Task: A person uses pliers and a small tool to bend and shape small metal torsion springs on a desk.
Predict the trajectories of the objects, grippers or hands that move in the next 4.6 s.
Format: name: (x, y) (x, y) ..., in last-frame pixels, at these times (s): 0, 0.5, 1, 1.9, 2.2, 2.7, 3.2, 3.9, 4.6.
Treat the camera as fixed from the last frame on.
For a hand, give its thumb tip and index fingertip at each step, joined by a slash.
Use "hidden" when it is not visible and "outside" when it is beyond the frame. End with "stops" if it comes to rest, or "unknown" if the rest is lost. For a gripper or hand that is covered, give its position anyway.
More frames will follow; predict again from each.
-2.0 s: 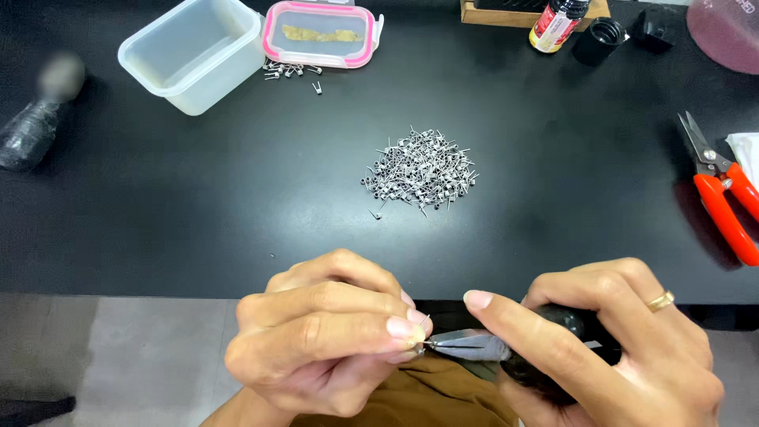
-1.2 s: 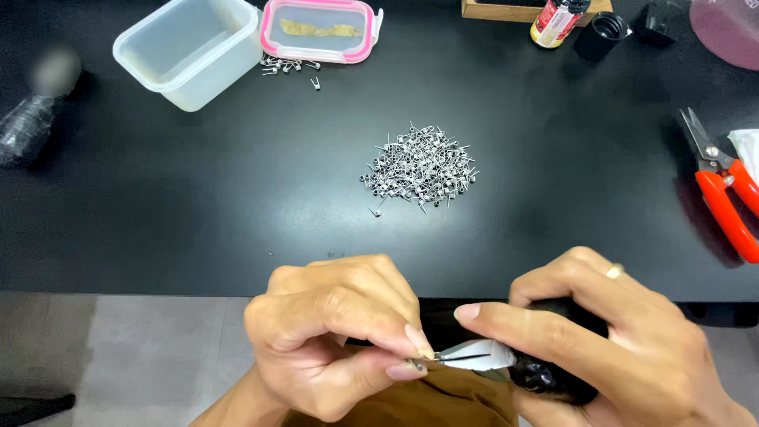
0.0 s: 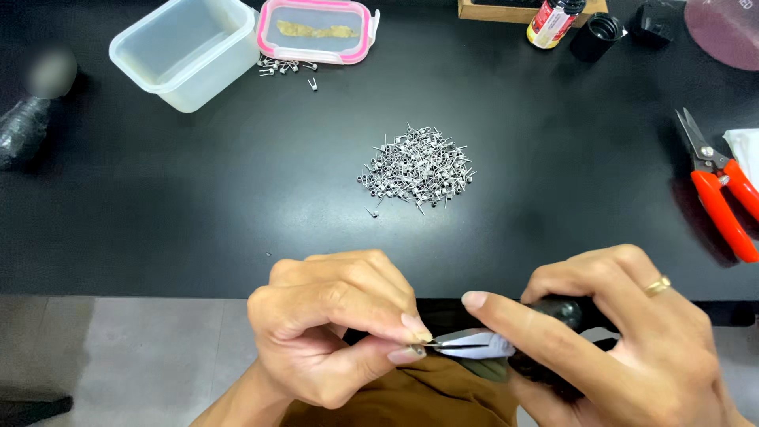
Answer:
needle-nose pliers with black taped handles: (524, 345) (530, 330) (531, 261) (449, 327) (432, 323) (430, 318) (437, 332) (455, 353) (491, 279)
small black and yellow screwdriver: hidden hidden (412, 306) (394, 252) (394, 250) (396, 253) (386, 261) (387, 264) (399, 283)
small metal torsion spring: (420, 349) (415, 346) (460, 290) (432, 249) (428, 244) (429, 244) (421, 259) (423, 261) (441, 282)
left hand: (425, 338)/(414, 335) (420, 337)/(409, 334) (428, 333)/(459, 297) (412, 270)/(434, 245) (413, 269)/(432, 245) (414, 265)/(429, 244) (404, 280)/(423, 264) (408, 287)/(429, 266) (421, 305)/(447, 293)
right hand: (541, 319)/(479, 300) (535, 304)/(489, 291) (467, 276)/(486, 261) (441, 337)/(412, 302) (428, 326)/(391, 304) (424, 324)/(394, 314) (431, 341)/(397, 321) (451, 366)/(418, 343) (472, 288)/(464, 268)

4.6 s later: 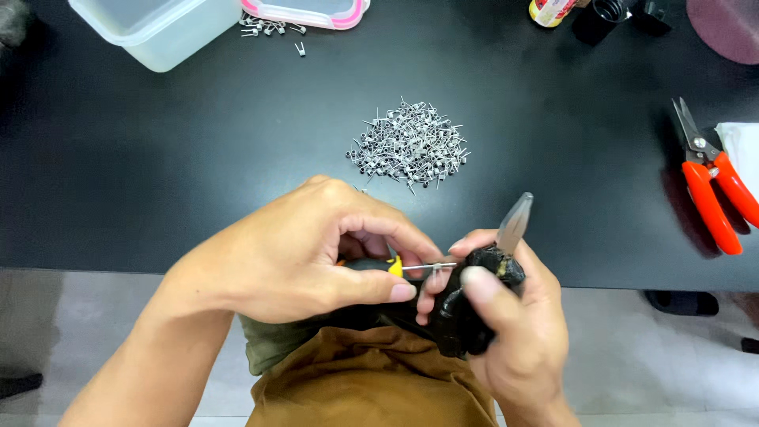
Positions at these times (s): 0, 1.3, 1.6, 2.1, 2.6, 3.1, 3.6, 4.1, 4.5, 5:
needle-nose pliers with black taped handles: (493, 266) (601, 214) (587, 207) (606, 208) (606, 208) (606, 208) (593, 207) (505, 244) (496, 247) (499, 259)
small black and yellow screwdriver: (394, 267) (246, 122) (289, 163) (315, 174) (399, 267) (416, 281) (413, 265) (408, 207) (406, 208) (400, 212)
small metal torsion spring: (363, 194) (363, 194) (363, 194) (356, 195) (468, 247) (455, 270) (446, 254) (440, 172) (436, 175) (434, 184)
left hand: (416, 291)/(444, 279) (269, 150)/(253, 118) (319, 187)/(317, 166) (332, 187)/(349, 173) (412, 291)/(433, 280) (431, 302)/(448, 298) (425, 287)/(455, 255) (422, 224)/(450, 164) (421, 234)/(446, 164) (413, 228)/(438, 171)
right hand: (468, 274)/(459, 253) (572, 218)/(591, 174) (545, 201)/(567, 161) (361, 200)/(368, 203) (467, 255)/(475, 253) (459, 278)/(460, 275) (588, 252)/(605, 173) (493, 244)/(494, 195) (490, 245)/(488, 194) (483, 249)/(488, 210)

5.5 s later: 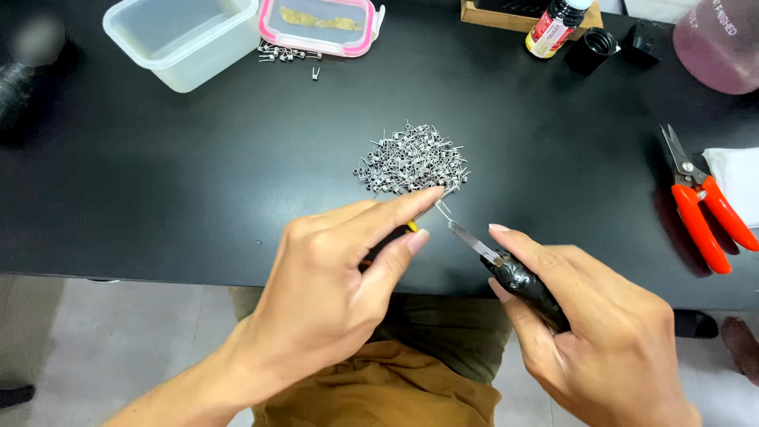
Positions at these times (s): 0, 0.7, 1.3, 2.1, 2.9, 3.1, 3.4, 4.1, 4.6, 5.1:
needle-nose pliers with black taped handles: (512, 273) (507, 277) (509, 280) (515, 277) (511, 297) (506, 310) (506, 312) (523, 332) (521, 340) (516, 338)
small black and yellow screwdriver: (409, 227) (406, 249) (407, 250) (369, 285) (359, 251) (355, 259) (350, 261) hidden hidden hidden
small metal torsion spring: (441, 205) (441, 233) (441, 234) (429, 236) (429, 242) (426, 237) (422, 237) (427, 321) (432, 326) (431, 325)
left hand: (418, 235)/(437, 193) (416, 259)/(441, 231) (413, 265)/(441, 237) (415, 243)/(427, 249) (412, 245)/(417, 259) (407, 238)/(417, 244) (401, 238)/(412, 237) (421, 320)/(417, 306) (424, 314)/(418, 309) (420, 304)/(419, 306)
right hand: (504, 272)/(496, 234) (504, 264)/(488, 237) (505, 278)/(488, 243) (514, 284)/(489, 241) (499, 308)/(488, 258) (491, 326)/(480, 271) (497, 342)/(479, 249) (523, 313)/(481, 285) (484, 312)/(469, 291) (518, 316)/(472, 289)

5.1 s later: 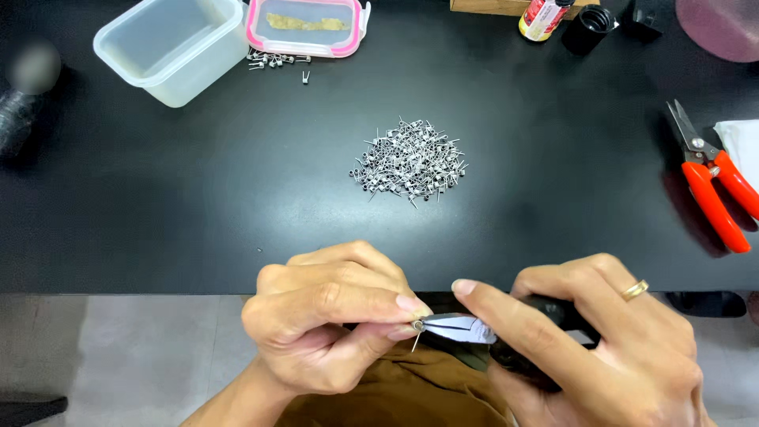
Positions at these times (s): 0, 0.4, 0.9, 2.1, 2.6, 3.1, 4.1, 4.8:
needle-nose pliers with black taped handles: (508, 334) (513, 332) (536, 319) (522, 345) (516, 346) (514, 338) (519, 346) (522, 283)
small metal torsion spring: (419, 326) (410, 325) (417, 337) (415, 358) (413, 347) (423, 337) (421, 348) (446, 295)
left hand: (413, 304)/(410, 307) (413, 312)/(405, 307) (409, 311)/(406, 318) (415, 346)/(405, 346) (419, 344)/(408, 334) (424, 329)/(416, 324) (426, 342)/(414, 339) (440, 315)/(446, 302)
right hand: (517, 309)/(466, 285) (522, 311)/(474, 286) (517, 292)/(494, 264) (516, 316)/(464, 311) (514, 333)/(464, 311) (537, 315)/(476, 294) (543, 312)/(476, 304) (452, 292)/(475, 276)

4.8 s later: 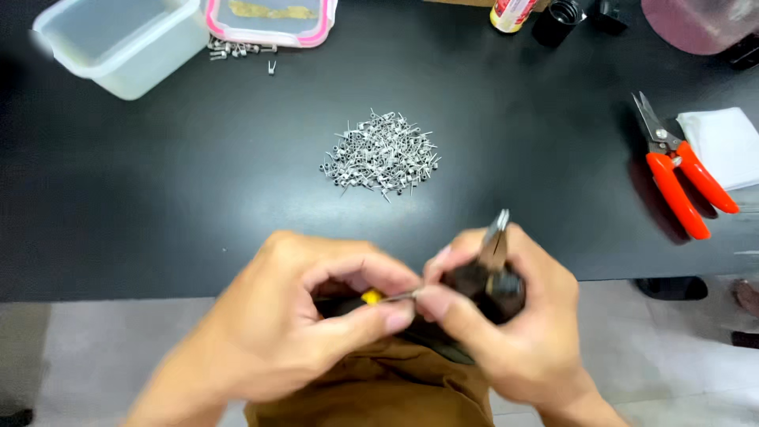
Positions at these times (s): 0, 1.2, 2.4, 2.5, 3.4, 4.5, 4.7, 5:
needle-nose pliers with black taped handles: (493, 279) (397, 317) (402, 320) (402, 322) (467, 269) (528, 268) (563, 245) (585, 199)
small black and yellow screwdriver: (371, 297) (357, 235) (354, 253) (352, 254) (376, 277) (238, 222) (232, 197) (257, 163)
small metal torsion spring: (417, 293) (397, 229) (391, 249) (391, 251) (420, 273) (299, 211) (299, 211) hidden
left hand: (411, 314)/(417, 300) (377, 255)/(397, 234) (372, 269)/(390, 253) (371, 269)/(387, 257) (401, 300)/(425, 290) (247, 243)/(295, 164) (253, 210)/(264, 206) (288, 200)/(276, 146)
right hand: (424, 289)/(447, 272) (396, 320)/(362, 296) (405, 327)/(371, 316) (406, 332)/(377, 324) (418, 282)/(438, 263) (520, 273)/(503, 246) (561, 255)/(538, 223) (573, 206)/(564, 171)

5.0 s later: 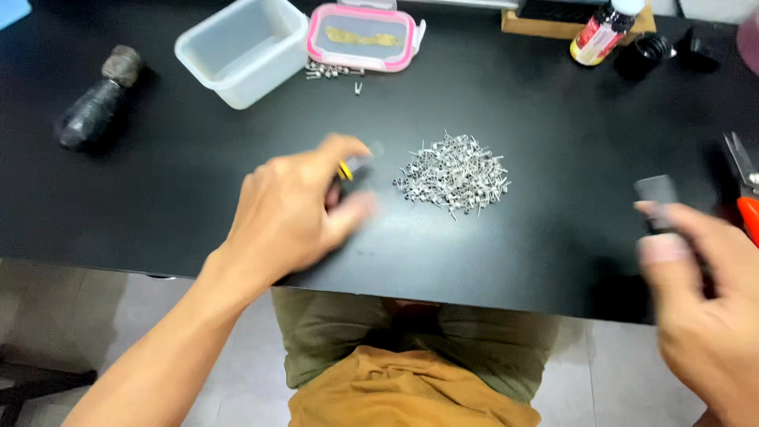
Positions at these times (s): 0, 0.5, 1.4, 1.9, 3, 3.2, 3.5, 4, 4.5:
needle-nose pliers with black taped handles: (676, 237) (677, 242) (677, 242) (677, 242) (648, 220) (603, 257) (551, 249) (541, 248) (566, 268)
small black and yellow screwdriver: (344, 172) (384, 183) (421, 199) (459, 244) (450, 213) (454, 207) (453, 202) (455, 206) (453, 217)
small metal torsion spring: hidden hidden (452, 214) (514, 234) (485, 195) (490, 185) (485, 175) (484, 177) (486, 195)
left hand: (366, 207)/(362, 158) (393, 196)/(409, 186) (432, 212)/(449, 200) (473, 260)/(491, 248) (464, 229)/(491, 200) (469, 227)/(502, 183) (466, 220)/(494, 175) (468, 225)/(492, 169) (470, 236)/(489, 188)
right hand: (656, 244)/(648, 206) (506, 251)/(495, 216) (457, 225)/(455, 222) (505, 240)/(506, 233) (648, 265)/(640, 187) (572, 269)/(578, 221) (535, 250)/(541, 196) (532, 248)/(536, 192) (550, 265)/(551, 224)

